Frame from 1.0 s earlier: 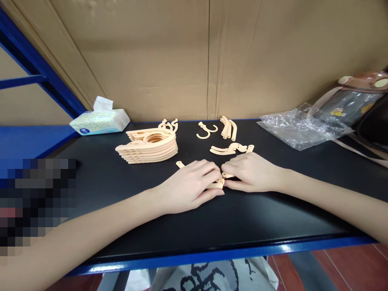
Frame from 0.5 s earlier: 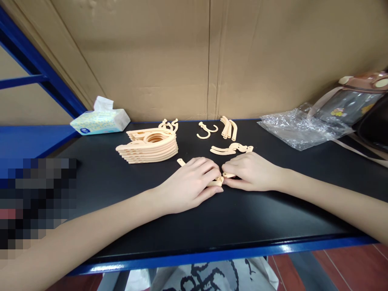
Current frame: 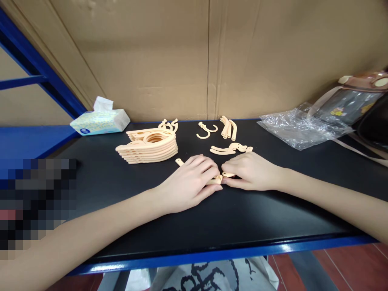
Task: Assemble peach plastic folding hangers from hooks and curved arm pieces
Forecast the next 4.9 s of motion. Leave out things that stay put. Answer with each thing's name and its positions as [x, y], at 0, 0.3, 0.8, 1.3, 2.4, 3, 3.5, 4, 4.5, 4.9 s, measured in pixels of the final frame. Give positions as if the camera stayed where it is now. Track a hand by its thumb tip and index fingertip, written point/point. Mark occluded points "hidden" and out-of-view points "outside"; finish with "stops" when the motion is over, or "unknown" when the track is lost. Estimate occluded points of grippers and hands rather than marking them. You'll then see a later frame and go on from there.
right hand: [222, 180]/[234, 179] [223, 178]/[234, 178] [223, 178]/[233, 178] [224, 179]/[235, 181] [223, 178]/[233, 180] [222, 187]/[232, 182] [222, 184]/[233, 181] [222, 184]/[233, 182] [222, 183]/[233, 182] [222, 188]/[232, 182]

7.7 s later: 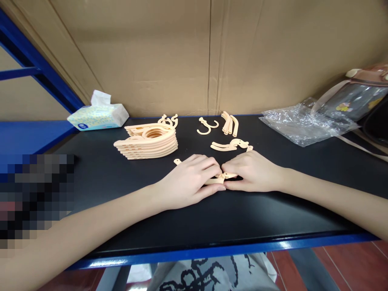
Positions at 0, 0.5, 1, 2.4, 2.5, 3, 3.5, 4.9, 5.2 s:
right hand: [222, 183]/[235, 180] [222, 183]/[234, 179] [222, 184]/[233, 180] [222, 183]/[233, 179] [222, 183]/[233, 179] [222, 184]/[231, 179] [221, 185]/[231, 177] [222, 179]/[233, 178] [223, 178]/[231, 173]

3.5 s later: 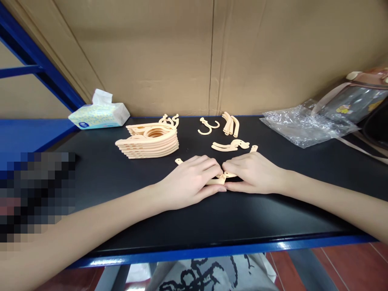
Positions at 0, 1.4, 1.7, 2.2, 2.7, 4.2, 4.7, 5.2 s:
right hand: [223, 185]/[232, 178] [223, 180]/[234, 178] [224, 179]/[233, 173] [226, 179]/[228, 174] [227, 182]/[226, 178] [229, 183]/[229, 181] [231, 182]/[230, 181] [237, 177]/[235, 178]

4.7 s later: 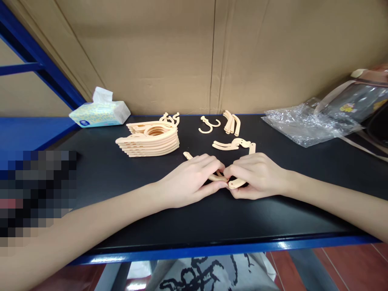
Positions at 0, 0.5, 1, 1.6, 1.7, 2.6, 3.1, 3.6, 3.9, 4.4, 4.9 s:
peach curved hanger arm: [247, 173] [250, 169] [247, 168] [249, 163] stops
right hand: [231, 181]/[230, 180] [237, 176]/[235, 177] [229, 180]/[231, 175] [230, 172]/[234, 170] [231, 170]/[233, 170] [225, 176]/[237, 170] [224, 182]/[239, 170] [224, 180]/[241, 170] [224, 180]/[240, 171] [225, 180]/[238, 171] [225, 180]/[237, 172]

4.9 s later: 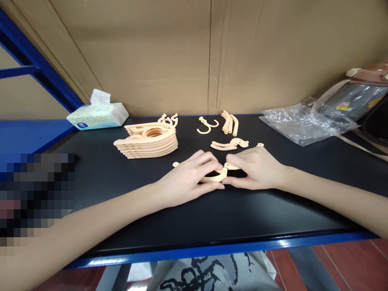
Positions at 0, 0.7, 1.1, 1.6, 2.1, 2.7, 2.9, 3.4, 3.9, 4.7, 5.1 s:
left hand: [224, 187]/[223, 177] [223, 185]/[224, 176] [223, 186]/[223, 181] [222, 184]/[222, 179] [223, 189]/[222, 183] [222, 186]/[227, 182] [222, 186]/[226, 184] [221, 188]/[227, 189] [221, 184]/[223, 183] [223, 182]/[221, 179] [224, 183]/[221, 176]
right hand: [224, 180]/[236, 171] [224, 179]/[236, 172] [224, 181]/[235, 173] [223, 178]/[234, 175] [225, 182]/[233, 176] [227, 182]/[234, 174] [228, 186]/[235, 175] [227, 191]/[235, 173] [226, 185]/[240, 175] [228, 174]/[241, 169] [227, 175]/[240, 170]

